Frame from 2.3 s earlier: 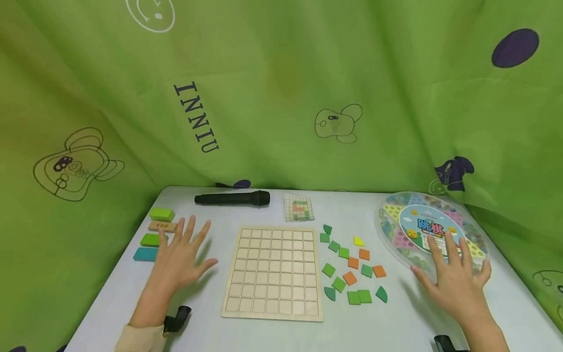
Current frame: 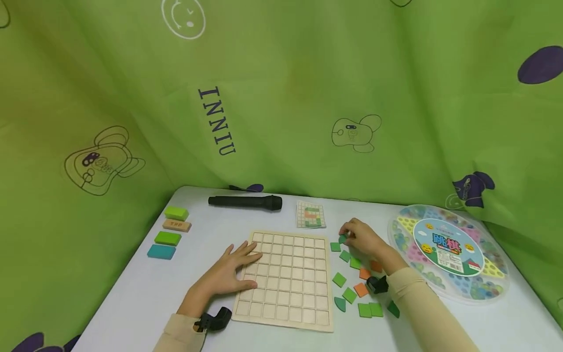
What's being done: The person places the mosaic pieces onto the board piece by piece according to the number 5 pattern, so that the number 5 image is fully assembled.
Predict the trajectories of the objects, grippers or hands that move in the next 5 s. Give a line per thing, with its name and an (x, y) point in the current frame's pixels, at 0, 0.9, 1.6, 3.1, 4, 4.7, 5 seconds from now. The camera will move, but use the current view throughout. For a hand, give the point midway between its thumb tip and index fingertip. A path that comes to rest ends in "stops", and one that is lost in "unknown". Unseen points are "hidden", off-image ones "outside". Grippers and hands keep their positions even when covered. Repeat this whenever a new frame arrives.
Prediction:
dark green quarter-circle tile: (343, 239) (288, 241) (276, 249) stops
orange square tile: (376, 266) (376, 266) (376, 266) (378, 263) (294, 250) (276, 257) (275, 256)
right hand: (343, 239) (289, 241) (275, 247) (380, 265) (296, 252) (274, 259) (285, 255)

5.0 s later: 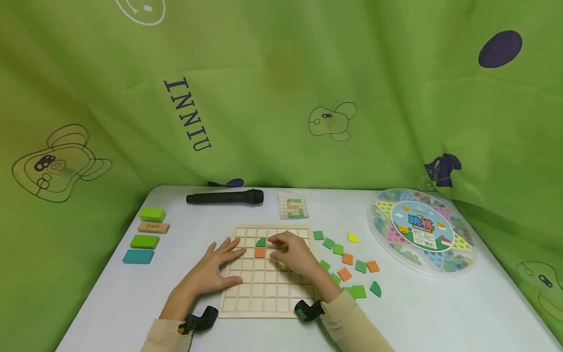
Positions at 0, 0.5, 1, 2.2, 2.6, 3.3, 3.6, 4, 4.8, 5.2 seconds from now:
orange square tile: (347, 259) (348, 258) (349, 256) (260, 262) stops
orange square tile: (344, 274) (344, 274) (344, 274) (344, 274) (344, 274) (343, 273) (343, 272) (340, 267) (270, 260) (269, 261)
right hand: (269, 249) (339, 250) (348, 257) (257, 263) (259, 262) (331, 265) (342, 274) (338, 270) (269, 262) (268, 263)

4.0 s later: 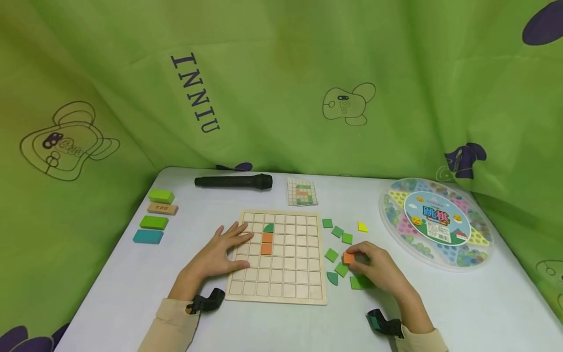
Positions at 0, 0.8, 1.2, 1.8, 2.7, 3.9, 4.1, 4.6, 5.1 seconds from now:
orange square tile: (349, 258) (278, 248) stops
orange square tile: (383, 257) (383, 257) (383, 257) (383, 257) (383, 257) (317, 249) (298, 248) (289, 250) (290, 251)
right hand: (347, 261) (277, 250) (276, 250) (277, 251) (384, 252) (316, 252) (298, 251) (287, 252) (316, 228)

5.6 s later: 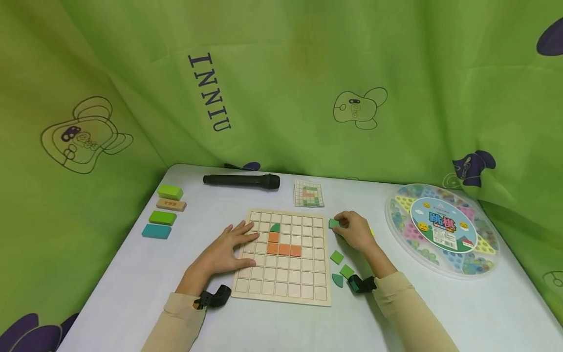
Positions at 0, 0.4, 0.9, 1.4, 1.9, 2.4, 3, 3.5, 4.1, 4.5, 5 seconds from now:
green square tile: (333, 224) (307, 220) (286, 228) stops
green square tile: (344, 234) (344, 234) (344, 234) (344, 234) (344, 234) (342, 233) (306, 226) (297, 229) stops
right hand: (334, 224) (306, 221) (284, 229) (303, 225) (343, 236) (341, 234) (305, 226) (295, 229) (333, 232) (357, 240) (352, 238)

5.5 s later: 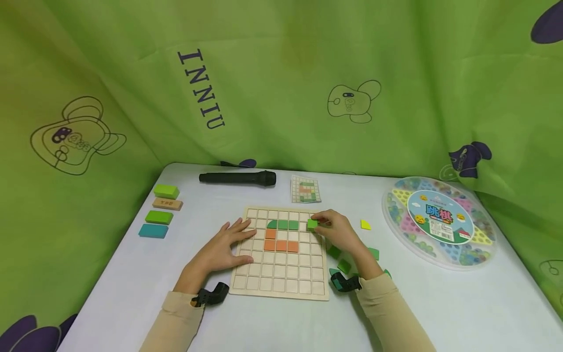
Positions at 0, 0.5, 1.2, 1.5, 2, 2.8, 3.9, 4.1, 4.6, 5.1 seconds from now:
yellow quarter-circle tile: (365, 225) (365, 225) (365, 225) (363, 225) (352, 231) (303, 246) stops
light green square tile: (334, 251) (334, 251) (334, 251) (334, 251) (334, 251) hidden (335, 251) (334, 251) (324, 251) (306, 258)
right hand: (313, 225) (304, 227) (361, 220) (364, 225) (353, 231) (301, 247) (334, 250) (334, 252) (323, 253) (305, 259)

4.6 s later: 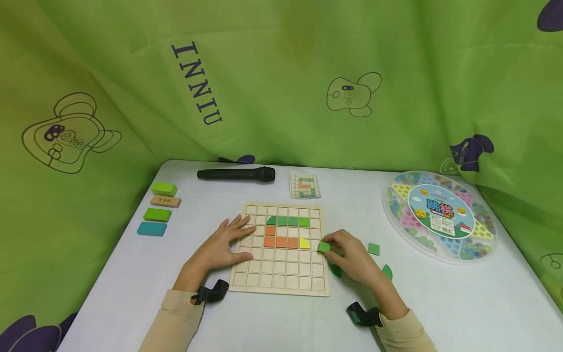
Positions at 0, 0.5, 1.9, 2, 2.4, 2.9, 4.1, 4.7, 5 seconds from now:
light green square tile: (324, 247) (305, 255) stops
light green square tile: hidden hidden (344, 259) (343, 258) (320, 265) (306, 269) stops
right hand: (323, 249) (305, 256) (342, 262) (341, 261) (318, 267) (302, 271) (304, 245) (356, 253) (374, 268)

